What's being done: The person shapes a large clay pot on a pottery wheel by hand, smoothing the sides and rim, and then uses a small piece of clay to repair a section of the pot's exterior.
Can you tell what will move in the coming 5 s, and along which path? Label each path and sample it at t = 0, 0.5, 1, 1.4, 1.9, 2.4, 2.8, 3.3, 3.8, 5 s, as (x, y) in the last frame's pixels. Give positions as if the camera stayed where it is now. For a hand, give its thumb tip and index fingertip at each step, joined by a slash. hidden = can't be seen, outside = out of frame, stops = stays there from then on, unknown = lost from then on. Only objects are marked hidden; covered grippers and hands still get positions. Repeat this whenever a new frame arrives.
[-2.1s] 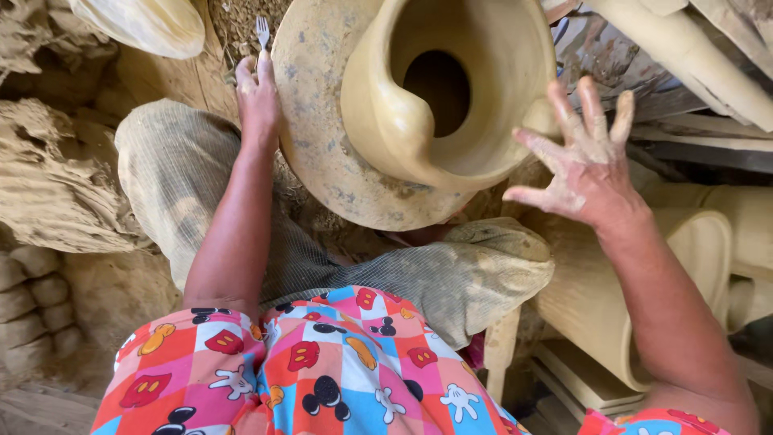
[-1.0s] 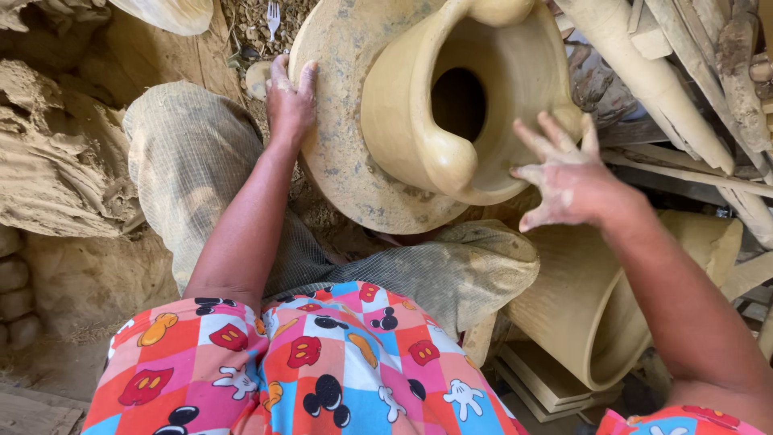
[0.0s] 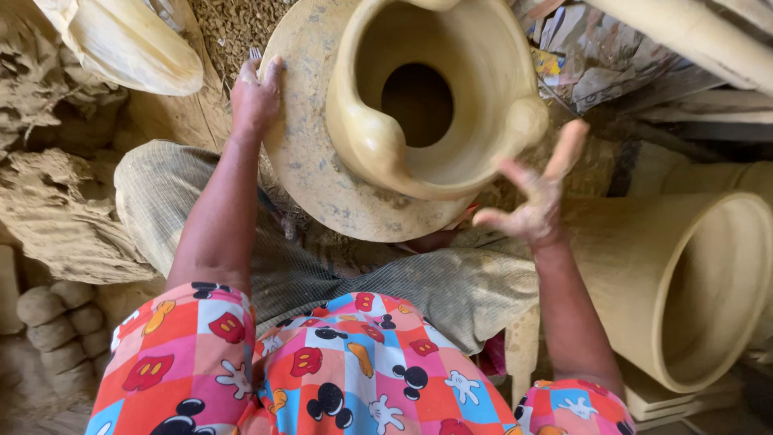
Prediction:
large clay pot with three rim knobs: (429, 97) (423, 97) (455, 87) (458, 94) (446, 94) (446, 85) (438, 78) (397, 58) (481, 81) (460, 74)
round pottery wheel: (384, 115) (378, 120) (374, 109) (374, 118) (371, 116) (371, 109) (367, 106) (376, 99) (401, 112) (401, 112)
left hand: (279, 59)/(258, 59) (276, 122)/(260, 112) (278, 40)/(249, 43) (285, 34)/(273, 36) (278, 37)/(267, 40) (274, 41)/(261, 42) (268, 49)/(253, 51) (263, 76)/(259, 81) (382, 181)/(362, 90) (442, 200)/(461, 122)
right hand: (479, 217)/(496, 162) (499, 243)/(577, 185) (459, 239)/(481, 165) (427, 241)/(464, 164) (460, 230)/(468, 172) (478, 230)/(484, 165) (456, 205)/(510, 141) (572, 215)/(606, 149) (606, 201)/(610, 124) (601, 162)/(578, 75)

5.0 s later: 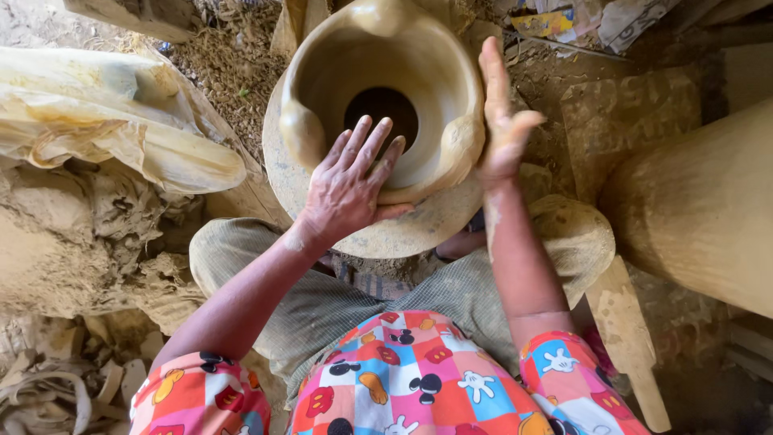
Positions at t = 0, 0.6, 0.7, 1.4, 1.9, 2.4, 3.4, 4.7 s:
left hand: (412, 211)/(399, 140) (414, 208)/(399, 138) (415, 210)/(399, 139) (416, 206)/(400, 138) (421, 205)/(405, 136) (421, 204)/(405, 135) (425, 200)/(403, 131) (277, 176)/(201, 135)
right hand: (546, 125)/(501, 54) (555, 117)/(511, 66) (556, 103)/(513, 57) (545, 128)/(511, 72) (570, 111)/(522, 78) (559, 102)/(524, 54) (524, 136)/(528, 89) (418, 150)/(438, 114)

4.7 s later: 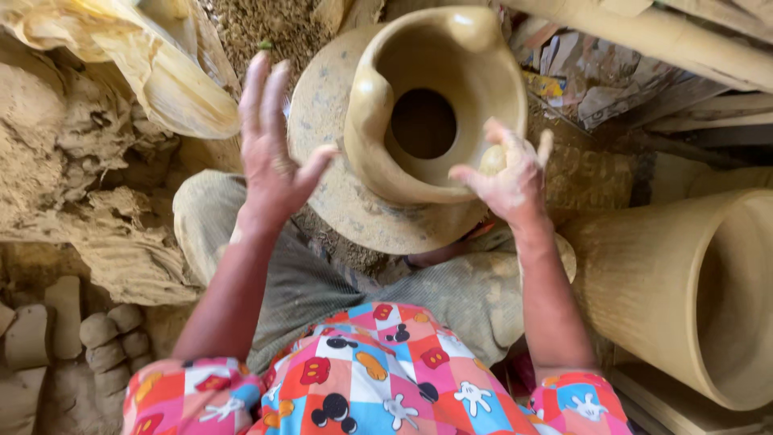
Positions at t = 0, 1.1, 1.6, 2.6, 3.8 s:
left hand: (335, 147)/(277, 79) (291, 148)/(284, 154) (300, 121)/(277, 126) (303, 127)/(285, 133) (286, 148)/(289, 153)
right hand: (458, 163)/(486, 136) (447, 158)/(456, 159) (413, 202)/(418, 176) (429, 161)/(441, 174) (568, 133)/(551, 95)

